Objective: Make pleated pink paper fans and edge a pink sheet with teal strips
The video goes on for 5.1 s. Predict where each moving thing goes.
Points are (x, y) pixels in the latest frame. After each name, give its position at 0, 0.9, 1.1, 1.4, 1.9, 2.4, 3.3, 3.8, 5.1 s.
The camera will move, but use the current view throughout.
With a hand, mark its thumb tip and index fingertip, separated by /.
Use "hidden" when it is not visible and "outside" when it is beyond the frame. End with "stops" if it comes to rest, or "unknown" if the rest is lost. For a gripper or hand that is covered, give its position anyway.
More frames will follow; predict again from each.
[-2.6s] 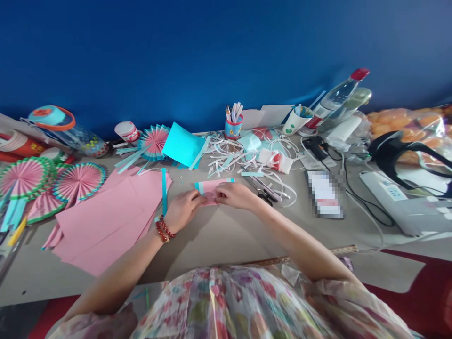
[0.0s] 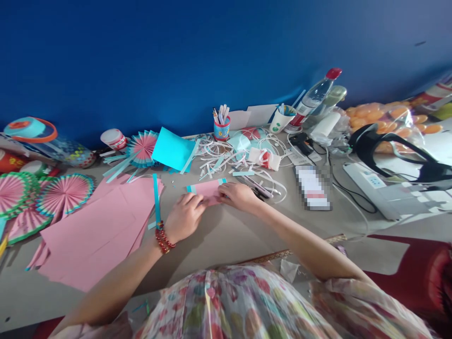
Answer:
left hand: (202, 211)/(213, 202) (214, 215)/(223, 201) (214, 214)/(224, 201) (214, 214)/(223, 201) (213, 214)/(223, 201) stops
right hand: (219, 198)/(222, 197) (231, 196)/(234, 197) (230, 195)/(234, 196) (231, 194)/(234, 196) (231, 195)/(235, 197) (232, 195)/(234, 197) (229, 202)/(226, 201) (226, 202)/(221, 196) (230, 202)/(225, 200)

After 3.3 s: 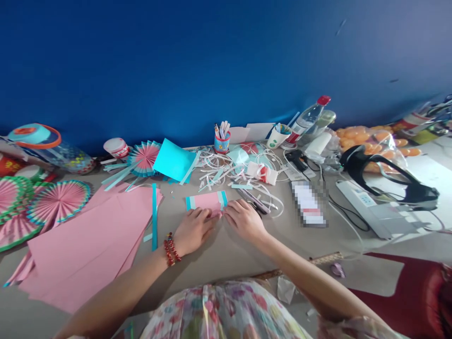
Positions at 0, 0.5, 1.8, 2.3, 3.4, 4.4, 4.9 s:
left hand: (213, 229)/(222, 217) (213, 228)/(221, 217) (213, 229)/(218, 217) (213, 229)/(219, 216) (185, 213)/(188, 201) (199, 221)/(204, 219) (198, 221)/(198, 226)
right hand: (227, 216)/(224, 214) (224, 216)/(219, 209) (228, 216)/(223, 214) (219, 223)/(217, 204) (220, 205)/(219, 207) (217, 219)/(212, 216) (218, 220)/(216, 220)

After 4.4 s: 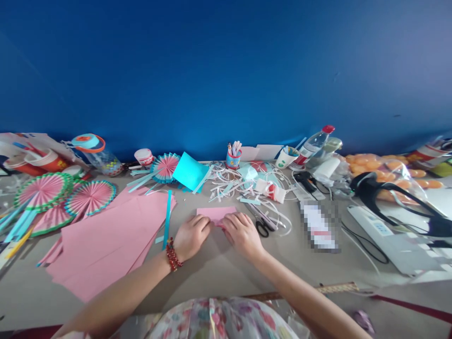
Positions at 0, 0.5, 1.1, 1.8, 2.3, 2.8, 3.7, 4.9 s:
left hand: (209, 229)/(213, 228) (208, 229)/(207, 234) (205, 223)/(205, 226) (205, 224)/(204, 227) (208, 224)/(206, 222) (203, 222)/(205, 222) (206, 223)/(206, 225) (206, 225)/(203, 228)
right hand: (227, 229)/(222, 226) (226, 231)/(225, 230) (218, 223)/(219, 223) stops

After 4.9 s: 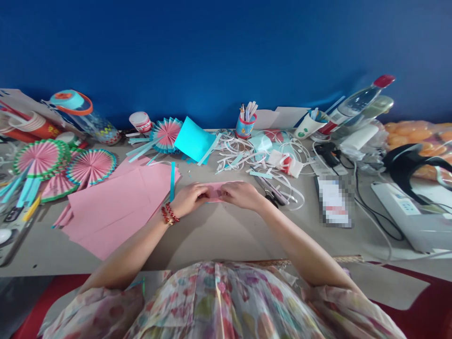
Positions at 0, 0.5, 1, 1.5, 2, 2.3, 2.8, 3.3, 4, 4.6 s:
small pink paper with teal edges: (215, 192) (216, 191) (217, 191) (217, 190) (220, 188) (225, 188) stops
left hand: (211, 198)/(208, 200) (209, 197)/(210, 198) (209, 197)/(209, 198) (208, 196)/(208, 198) (213, 204)/(224, 203) (219, 206)/(230, 198) (220, 207)/(231, 199) stops
right hand: (222, 195)/(223, 196) (225, 194)/(227, 198) (225, 194)/(225, 197) (223, 196)/(224, 197) (226, 197)/(226, 197) (240, 194)/(240, 196) (242, 194)/(242, 197) (241, 195)/(241, 197) (246, 193)/(246, 195) (247, 193)/(246, 196)

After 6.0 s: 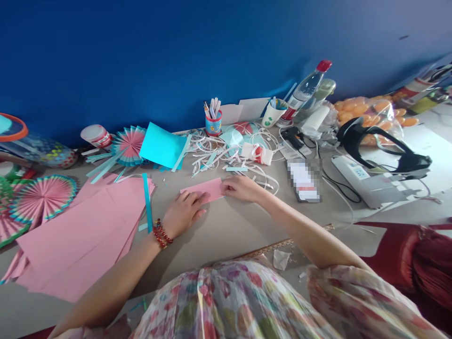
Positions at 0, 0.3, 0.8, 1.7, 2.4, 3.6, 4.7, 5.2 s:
small pink paper with teal edges: (203, 191) (203, 191) (204, 191) (203, 192) (201, 195) (197, 197) (192, 200) (188, 199)
left hand: (203, 210)/(209, 194) (203, 210)/(210, 195) (209, 218)/(212, 199) (196, 222)/(199, 206) (191, 246)/(193, 214) (191, 205)/(196, 201) (185, 208)/(185, 211) (182, 204)/(183, 208)
right hand: (226, 191)/(227, 194) (224, 192)/(227, 195) (225, 193)/(222, 193) (220, 218)/(218, 197) (225, 210)/(220, 196) (206, 206)/(201, 203) (193, 208)/(196, 205) (189, 203)/(193, 204)

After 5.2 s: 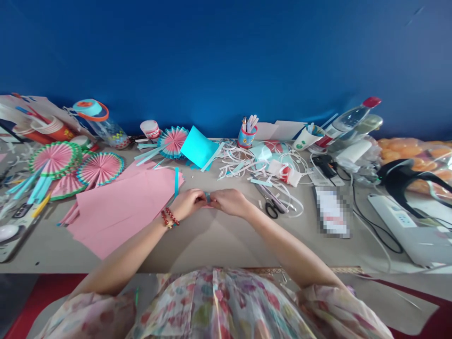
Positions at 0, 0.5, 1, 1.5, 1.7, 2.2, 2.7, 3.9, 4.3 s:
left hand: (205, 201)/(205, 205) (205, 199)/(205, 202) (205, 201)/(204, 204) (204, 202)/(204, 205) (204, 201)/(204, 205) (205, 202)/(204, 206) (207, 204)/(204, 207) (205, 203)/(204, 207) (210, 210)/(214, 210)

